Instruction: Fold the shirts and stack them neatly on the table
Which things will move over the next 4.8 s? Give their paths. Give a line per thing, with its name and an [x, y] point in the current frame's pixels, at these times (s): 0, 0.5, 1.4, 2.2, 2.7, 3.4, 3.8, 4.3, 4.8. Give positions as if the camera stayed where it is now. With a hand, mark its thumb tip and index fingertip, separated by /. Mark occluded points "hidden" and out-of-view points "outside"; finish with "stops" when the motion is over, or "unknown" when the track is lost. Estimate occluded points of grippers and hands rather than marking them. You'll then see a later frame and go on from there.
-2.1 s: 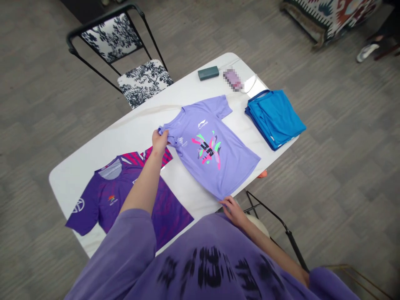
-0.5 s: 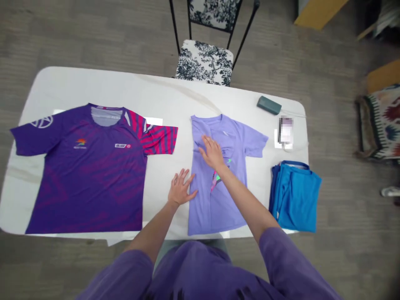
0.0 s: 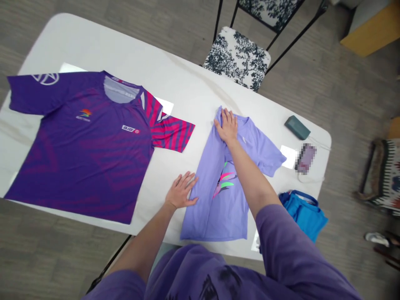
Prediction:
lavender T-shirt: [224, 178] [223, 176] [228, 180] [250, 194] [255, 197] [231, 192] [224, 190] [225, 187] [230, 181]
left hand: [197, 199]/[198, 179] [196, 197]/[197, 178] [197, 199]/[199, 180] [301, 170]/[298, 164] [302, 159]/[298, 162] unknown
right hand: [216, 120]/[222, 112] [214, 105]/[218, 109] [214, 235]/[210, 229] [268, 222]/[266, 222] [264, 227]/[269, 227] [238, 261]/[237, 256] [216, 248]/[217, 244] [224, 224]/[229, 220] [224, 224]/[230, 217]

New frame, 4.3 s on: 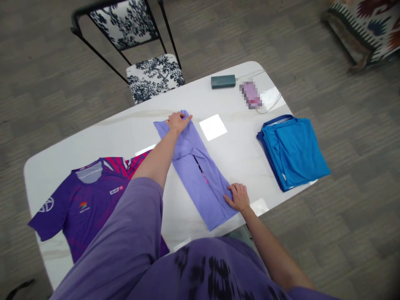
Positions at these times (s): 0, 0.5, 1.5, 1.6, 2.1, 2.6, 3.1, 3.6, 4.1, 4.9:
lavender T-shirt: [200, 170] [206, 158] [215, 184] [215, 185] [207, 182] [204, 177] [210, 181] [219, 220] outside hidden
left hand: [190, 116]/[184, 117] [189, 108]/[185, 108] [182, 153]/[179, 147] [177, 150]/[170, 148] [168, 144]/[167, 144] [165, 134]/[162, 134] [187, 158]/[185, 151] [216, 239]/[214, 241] [229, 275]/[223, 263] outside
right hand: [225, 195]/[227, 189] [226, 195]/[228, 186] [232, 197]/[233, 189] [234, 197]/[235, 188] [239, 206]/[241, 206] [237, 204]/[239, 202] [237, 205]/[240, 202] [245, 217]/[248, 218] [265, 254]/[257, 244] outside

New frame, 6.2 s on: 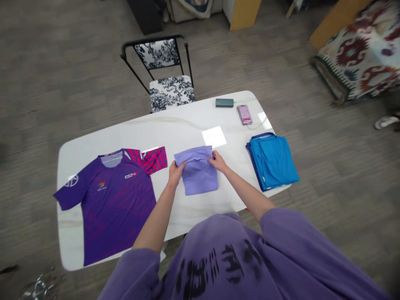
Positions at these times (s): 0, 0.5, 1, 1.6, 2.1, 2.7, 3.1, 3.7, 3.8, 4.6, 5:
lavender T-shirt: [199, 172] [223, 201] [289, 196] [274, 160] [279, 161] stops
dark purple jersey with pink striped sleeve: [118, 203] [118, 203] [118, 203] [118, 203] [118, 203] [121, 205] [125, 198] [175, 181] [185, 178] [198, 178] [199, 178]
left hand: [186, 162]/[182, 161] [217, 239]/[211, 220] [312, 194]/[298, 182] [245, 200]/[235, 194] [182, 263]/[181, 266] [145, 241]/[148, 231] [156, 246]/[151, 229] [212, 221]/[218, 211] [228, 215]/[233, 206] [167, 216]/[168, 215] [131, 173]/[122, 171]
right hand: [207, 159]/[209, 156] [262, 231]/[259, 221] [354, 196]/[345, 185] [285, 165]/[285, 154] [274, 169]/[274, 157] [154, 179]/[151, 173] [152, 166]/[152, 155] [211, 148]/[209, 137] [220, 144]/[219, 133] [231, 215]/[230, 214] [183, 230]/[185, 232]

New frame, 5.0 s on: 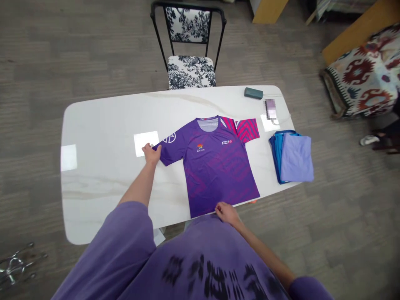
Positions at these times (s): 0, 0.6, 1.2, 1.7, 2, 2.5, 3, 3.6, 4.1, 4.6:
dark purple jersey with pink striped sleeve: [217, 165] [217, 165] [220, 164] [230, 163] [230, 162] [227, 158] [225, 157] [225, 156] [225, 157] [226, 160]
left hand: [160, 147]/[150, 144] [162, 152]/[158, 153] [177, 137]/[173, 136] [231, 124]/[228, 124] [232, 138]/[229, 134] [212, 168]/[211, 156] [210, 167]/[210, 155] [211, 167]/[210, 156] [211, 168]/[211, 156] [213, 171]/[212, 158]

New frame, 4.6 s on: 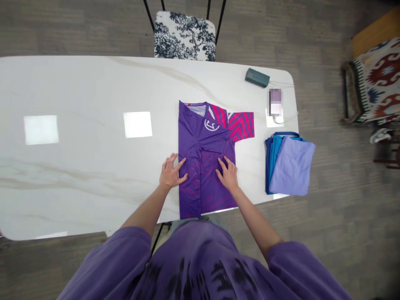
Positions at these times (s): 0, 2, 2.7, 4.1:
dark purple jersey with pink striped sleeve: [207, 160] [208, 170] [206, 168] [214, 177]
left hand: [186, 174]/[185, 158] [194, 128]/[190, 126] [218, 116]/[211, 113] [199, 229]/[193, 232]
right hand: [218, 170]/[220, 160] [216, 222]/[213, 219] [225, 210]/[227, 207] [235, 221]/[235, 220]

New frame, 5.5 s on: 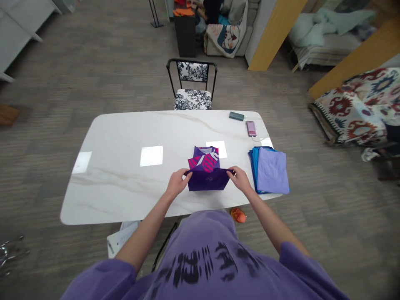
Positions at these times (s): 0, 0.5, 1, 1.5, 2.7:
dark purple jersey with pink striped sleeve: [208, 172] [207, 161] [208, 161] [220, 181] [281, 161]
left hand: [191, 174]/[192, 174] [199, 147]/[193, 146] [201, 149]/[197, 148] [207, 183]/[206, 180] [237, 150]/[230, 147]
right hand: [228, 172]/[227, 172] [217, 149]/[221, 148] [218, 149]/[218, 148] [235, 184]/[235, 184] [275, 157]/[277, 150]

